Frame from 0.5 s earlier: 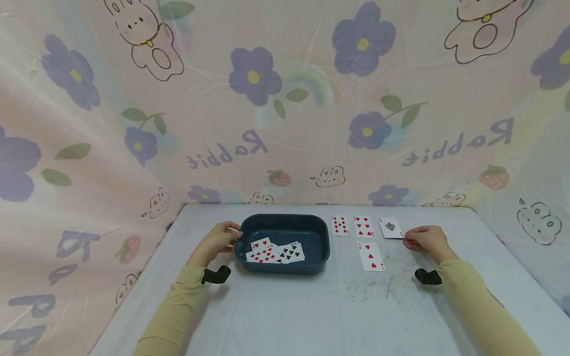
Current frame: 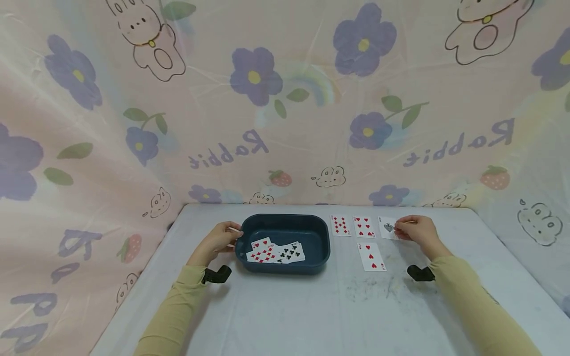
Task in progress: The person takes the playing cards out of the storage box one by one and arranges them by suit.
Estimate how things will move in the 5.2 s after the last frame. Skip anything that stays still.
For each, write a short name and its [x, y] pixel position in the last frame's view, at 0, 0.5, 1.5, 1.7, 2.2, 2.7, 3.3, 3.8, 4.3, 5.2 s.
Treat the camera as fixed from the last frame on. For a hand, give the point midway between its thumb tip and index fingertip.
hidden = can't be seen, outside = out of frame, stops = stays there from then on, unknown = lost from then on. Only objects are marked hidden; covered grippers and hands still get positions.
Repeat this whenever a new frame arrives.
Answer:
ten of diamonds card: [264, 254] [264, 254] [264, 254] [264, 254] [264, 254] [264, 254] [265, 255] [267, 254] [286, 225] [342, 231]
right hand: [400, 224] [339, 204] [277, 214] [274, 219] [270, 237] [269, 240] [270, 245] [276, 251] [299, 226] [357, 233]

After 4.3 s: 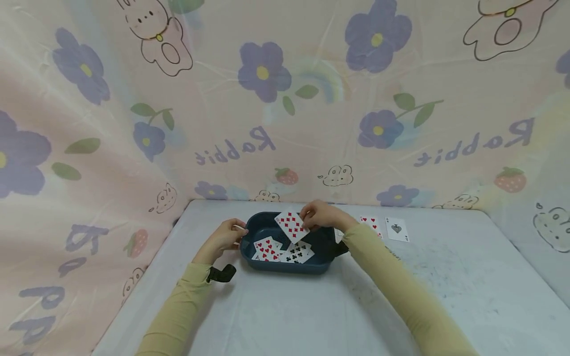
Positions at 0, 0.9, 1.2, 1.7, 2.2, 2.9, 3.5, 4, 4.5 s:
ten of diamonds card: [292, 224] [350, 232] [368, 240] [363, 264] [356, 261] [358, 260] [358, 261] [357, 268] [357, 268]
right hand: [305, 226] [364, 234] [381, 245] [375, 266] [367, 264] [369, 260] [374, 259] [353, 231] [308, 223]

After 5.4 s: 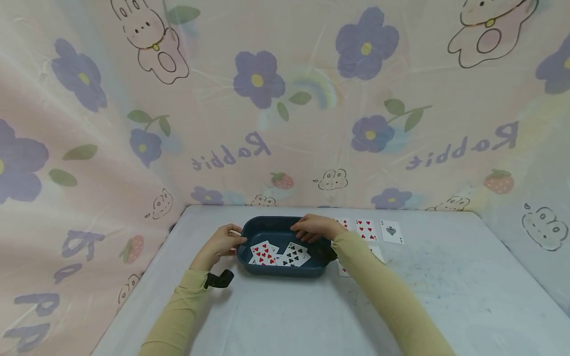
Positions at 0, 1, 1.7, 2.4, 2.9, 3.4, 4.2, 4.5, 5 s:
eight of clubs card: [294, 254] [289, 257] [285, 250] [287, 229] [321, 211] [364, 217] [409, 222] [416, 226] [419, 232]
right hand: [295, 231] [292, 236] [295, 241] [303, 225] [340, 220] [381, 228] [426, 233] [433, 237] [437, 241]

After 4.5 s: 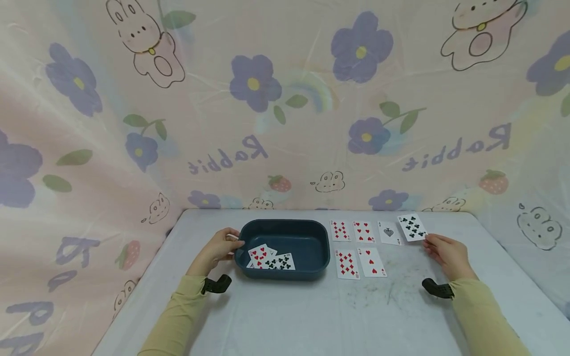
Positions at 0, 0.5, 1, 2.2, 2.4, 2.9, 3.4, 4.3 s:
right hand: [430, 237] [433, 241] [434, 241] [434, 243] [424, 236] [373, 217] [317, 219] [283, 243]

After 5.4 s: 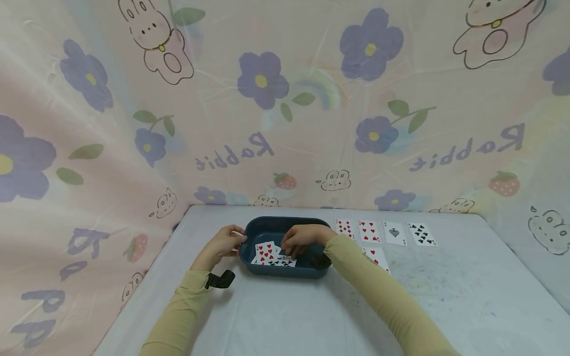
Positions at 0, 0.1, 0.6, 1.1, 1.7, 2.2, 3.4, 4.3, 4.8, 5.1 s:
ten of clubs card: [281, 261] [282, 261] [283, 260] [286, 260] [289, 261] [292, 247] [404, 245] hidden hidden [438, 268]
right hand: [284, 250] [285, 250] [288, 253] [288, 250] [289, 256] [296, 240] [417, 246] unknown

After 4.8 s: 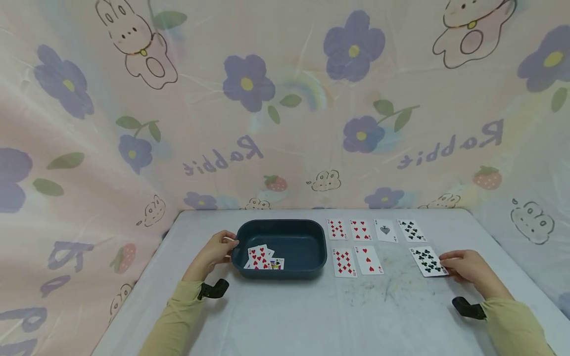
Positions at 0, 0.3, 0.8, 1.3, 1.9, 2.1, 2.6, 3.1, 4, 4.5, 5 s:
nine of hearts card: [258, 256] [258, 256] [258, 256] [258, 256] [258, 256] [258, 256] [258, 256] [258, 260] [258, 255] [271, 226] [298, 219]

